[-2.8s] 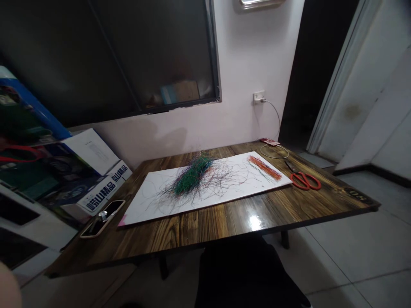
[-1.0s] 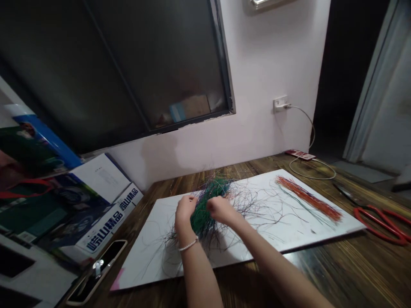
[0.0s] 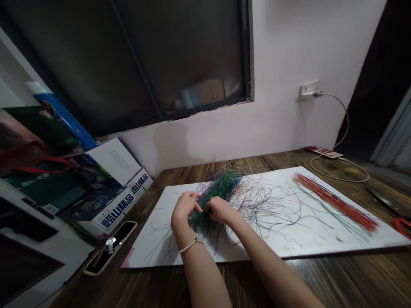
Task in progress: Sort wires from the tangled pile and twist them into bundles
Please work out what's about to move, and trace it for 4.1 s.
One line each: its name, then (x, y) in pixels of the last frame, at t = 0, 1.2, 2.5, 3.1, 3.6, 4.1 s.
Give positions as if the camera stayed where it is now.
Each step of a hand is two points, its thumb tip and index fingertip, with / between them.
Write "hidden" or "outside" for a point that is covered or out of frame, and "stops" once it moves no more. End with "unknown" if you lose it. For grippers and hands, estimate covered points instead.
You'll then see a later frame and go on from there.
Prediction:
few thin green wire strands: hidden (214, 183) (202, 195) (207, 191) (219, 176) (224, 170)
left hand: (198, 195)/(202, 197) (215, 187)/(218, 186) (202, 193)/(206, 197) (206, 194)/(209, 196) (221, 179)/(224, 179) (218, 178)/(222, 172)
right hand: (214, 213)/(206, 213) (218, 184)/(214, 184) (208, 211)/(203, 212) (216, 187)/(211, 190) (222, 175)/(220, 175) (238, 165)/(236, 167)

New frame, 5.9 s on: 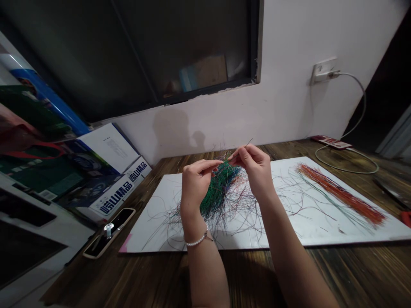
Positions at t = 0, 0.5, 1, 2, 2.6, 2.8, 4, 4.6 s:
few thin green wire strands: (224, 161) (231, 156) (228, 156) (193, 154) (174, 156) (175, 157) (202, 156) (228, 155)
left hand: (212, 168)/(223, 164) (229, 161)/(232, 158) (227, 160)/(230, 157) (193, 157)/(194, 155) (174, 160)/(174, 157) (175, 160)/(175, 157) (202, 158)/(203, 159) (229, 158)/(230, 158)
right hand: (239, 148)/(237, 159) (241, 148)/(235, 151) (253, 145)/(249, 139) (213, 176)/(208, 178) (216, 201)/(206, 200) (215, 202)/(203, 203) (219, 165)/(219, 167) (231, 156)/(234, 158)

